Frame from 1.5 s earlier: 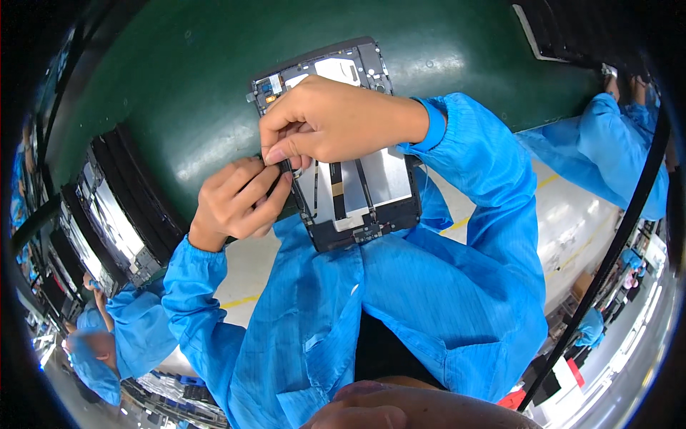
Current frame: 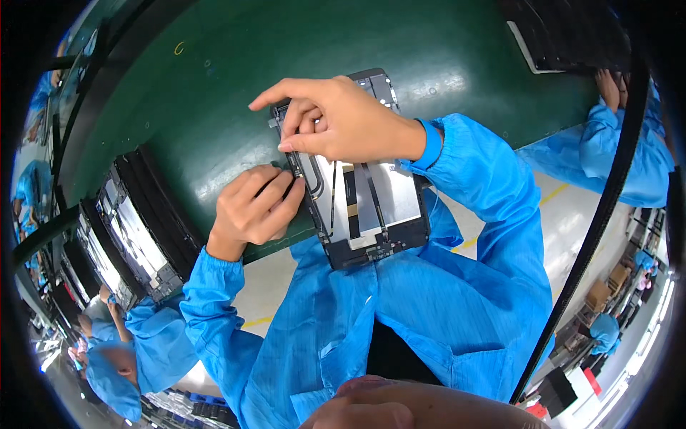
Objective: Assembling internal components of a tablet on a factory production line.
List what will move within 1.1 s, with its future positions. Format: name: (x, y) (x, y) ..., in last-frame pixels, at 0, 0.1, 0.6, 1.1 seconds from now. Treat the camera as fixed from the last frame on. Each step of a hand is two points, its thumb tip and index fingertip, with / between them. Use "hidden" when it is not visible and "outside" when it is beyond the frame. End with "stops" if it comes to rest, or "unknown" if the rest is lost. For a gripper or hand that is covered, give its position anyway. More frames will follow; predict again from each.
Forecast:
left hand: (288, 202)/(300, 181) (289, 197)/(300, 177) (284, 178)/(293, 158) (282, 176)/(296, 153)
right hand: (286, 148)/(261, 116) (286, 140)/(263, 111) (290, 130)/(278, 115) (301, 127)/(277, 120)

